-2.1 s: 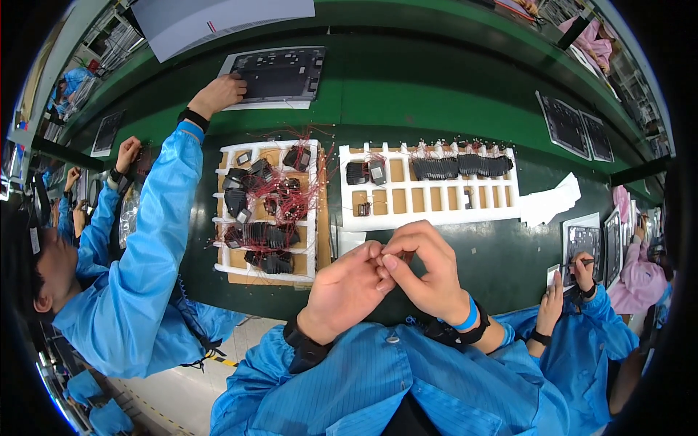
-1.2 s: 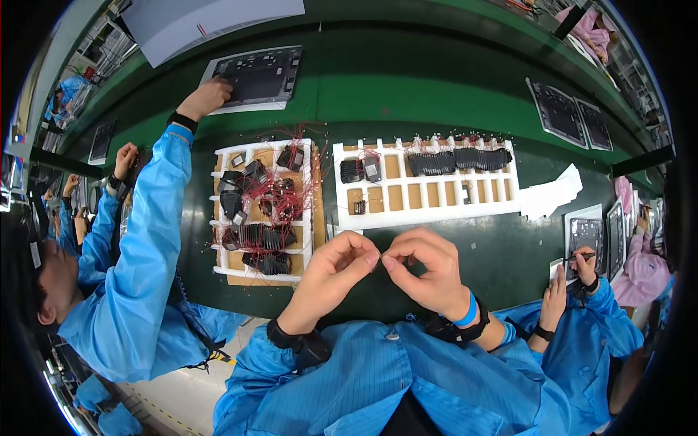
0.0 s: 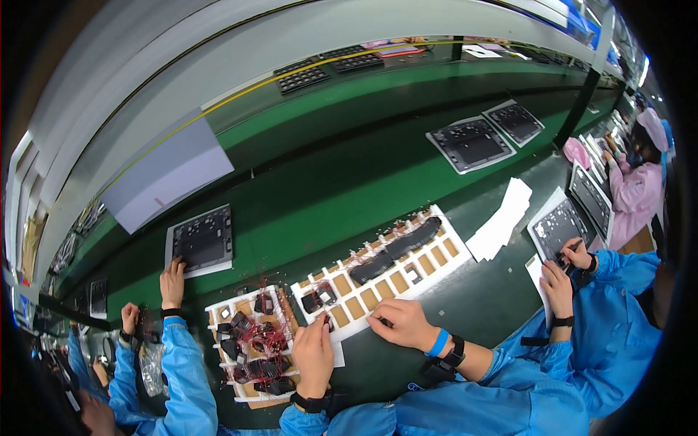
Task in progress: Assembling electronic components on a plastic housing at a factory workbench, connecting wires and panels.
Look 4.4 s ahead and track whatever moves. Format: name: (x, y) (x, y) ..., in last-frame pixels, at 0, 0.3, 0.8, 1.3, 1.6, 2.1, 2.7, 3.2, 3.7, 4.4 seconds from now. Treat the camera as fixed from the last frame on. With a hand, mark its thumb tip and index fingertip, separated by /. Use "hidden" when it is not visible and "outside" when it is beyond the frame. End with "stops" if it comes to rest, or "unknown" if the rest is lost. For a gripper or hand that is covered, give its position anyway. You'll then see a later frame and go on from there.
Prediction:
black tablet housing on white sheet: (471, 144) (471, 144) (471, 144) (471, 144) (462, 145) (357, 177) (311, 206) (308, 203) (304, 211) (300, 215)
small black speaker with wires: (327, 322) (327, 326) hidden hidden hidden hidden hidden (325, 178) (328, 188) hidden
left hand: (327, 328)/(324, 317) (328, 333)/(323, 319) (307, 349)/(310, 343) (340, 358)/(338, 351) (326, 367)/(325, 364) (292, 332)/(293, 321) (316, 194)/(315, 199) (327, 176)/(323, 177) (329, 183)/(326, 189) (294, 180)/(281, 196)
right hand: (371, 319)/(378, 320) (371, 318)/(378, 319) (373, 318)/(380, 320) (437, 176)/(438, 172) (430, 177)/(429, 176) (317, 226)/(314, 224) (347, 193)/(348, 199) (344, 181)/(350, 174) (343, 189)/(346, 187) (329, 198)/(336, 192)

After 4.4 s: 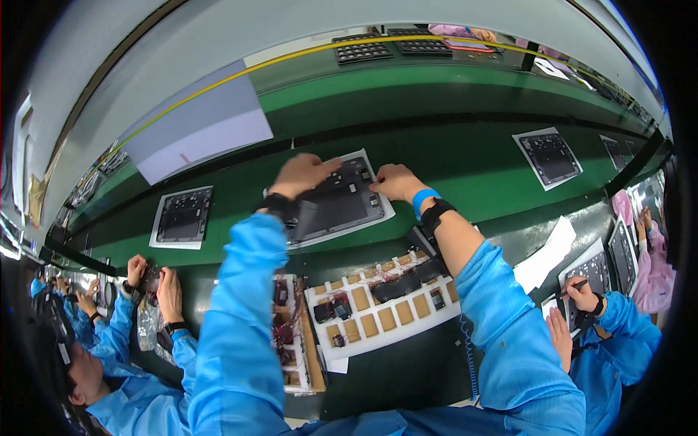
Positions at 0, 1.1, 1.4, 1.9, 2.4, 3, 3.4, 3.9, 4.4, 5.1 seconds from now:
black tablet housing on white sheet: (333, 202) (259, 234) stops
small black speaker with wires: hidden hidden (236, 282) (227, 252) (319, 247) (340, 248) (306, 217) (304, 213) (301, 216) (295, 218)
left hand: (334, 163)/(316, 176) (232, 286)/(227, 283) (237, 289)/(231, 284) (228, 264)/(222, 255) (315, 263)/(310, 238) (334, 236)/(335, 231) (305, 208)/(302, 211) (306, 212)/(297, 219) (303, 214)/(290, 214) (294, 215)/(287, 217)
right hand: (367, 189)/(376, 184) (341, 261)/(348, 257) (334, 266)/(340, 262) (330, 262)/(335, 259) (331, 246)/(328, 257) (340, 239)/(349, 239) (324, 214)/(332, 217) (312, 206)/(310, 203) (291, 198)/(298, 192) (295, 199)/(298, 197)

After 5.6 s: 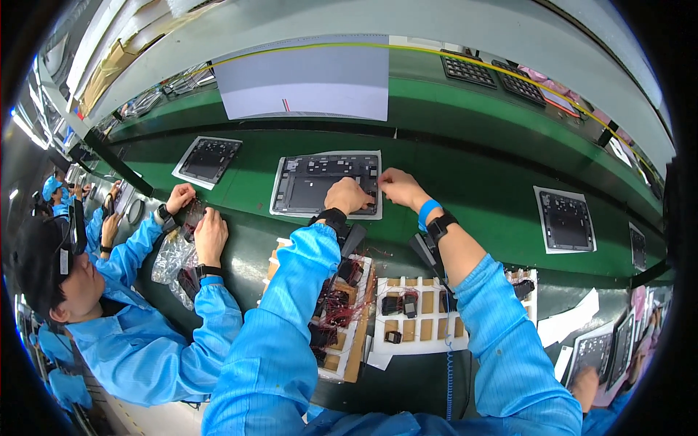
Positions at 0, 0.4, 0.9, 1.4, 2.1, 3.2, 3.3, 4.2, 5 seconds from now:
black tablet housing on white sheet: (324, 184) (324, 184) (324, 184) (324, 184) (298, 173) (266, 164) stops
small black speaker with wires: hidden hidden hidden hidden hidden (402, 297) (403, 297) (410, 296) (441, 309)
left hand: (368, 200)/(359, 203) (367, 197)/(356, 209) (359, 198)/(346, 203) (350, 196)/(342, 194) (328, 198)/(331, 185) (405, 310)/(400, 287) (405, 310)/(400, 287) (409, 301)/(405, 294) (437, 314)/(441, 309)
right hand: (376, 185)/(376, 184) (378, 196)/(376, 195) (369, 197)/(364, 194) (362, 198)/(358, 194) (466, 347)/(458, 334) (445, 370)/(439, 364) (443, 369)/(437, 362) (440, 337)/(435, 330) (458, 348)/(465, 348)

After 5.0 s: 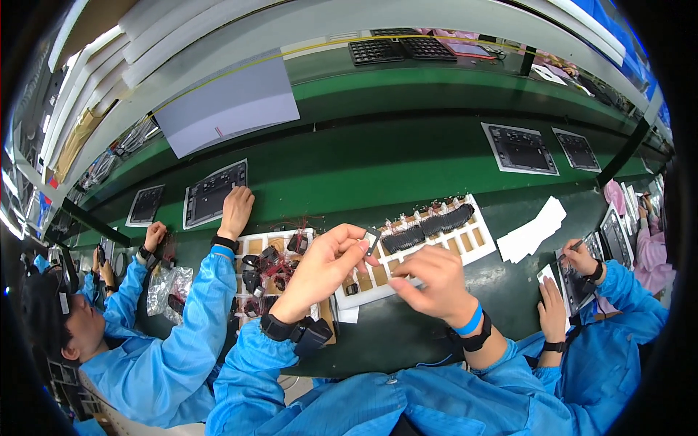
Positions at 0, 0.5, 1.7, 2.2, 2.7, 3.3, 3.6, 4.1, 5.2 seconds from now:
black tablet housing on white sheet: (520, 148) (520, 148) (520, 148) (520, 148) (520, 148) (466, 126) (437, 133) (387, 165) (377, 174)
small black speaker with wires: (369, 242) (388, 247) (544, 146) (535, 147) (530, 145) (516, 146) (481, 144) (422, 156) hidden
left hand: (365, 246)/(371, 244) (379, 256)/(381, 238) (388, 332)/(381, 331) (393, 328)/(388, 321) (392, 329)/(388, 321) (393, 327)/(389, 324) (392, 331)/(386, 330) (405, 287)/(404, 269) (364, 151)/(372, 150)
right hand: (397, 270)/(405, 270) (393, 255)/(393, 239) (542, 141)/(546, 142) (537, 146)/(541, 147) (531, 144)/(535, 145) (515, 144)/(521, 145) (479, 144)/(487, 145) (423, 157)/(432, 160) (440, 227)/(440, 222)

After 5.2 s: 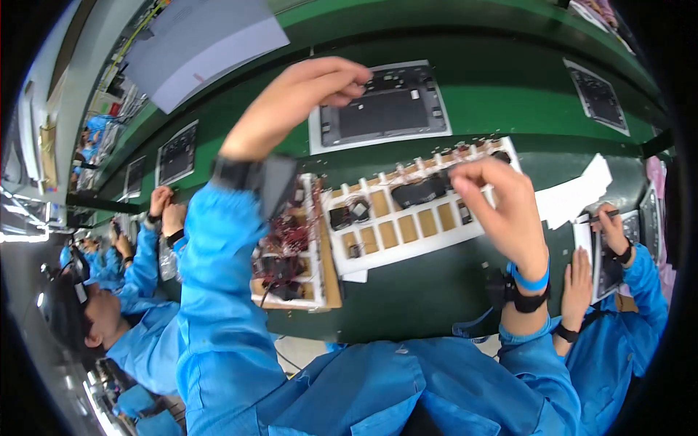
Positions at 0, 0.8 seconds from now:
left hand: (355, 80)/(368, 78) (305, 196)/(298, 179)
right hand: (462, 182)/(462, 175) (400, 283)/(408, 279)

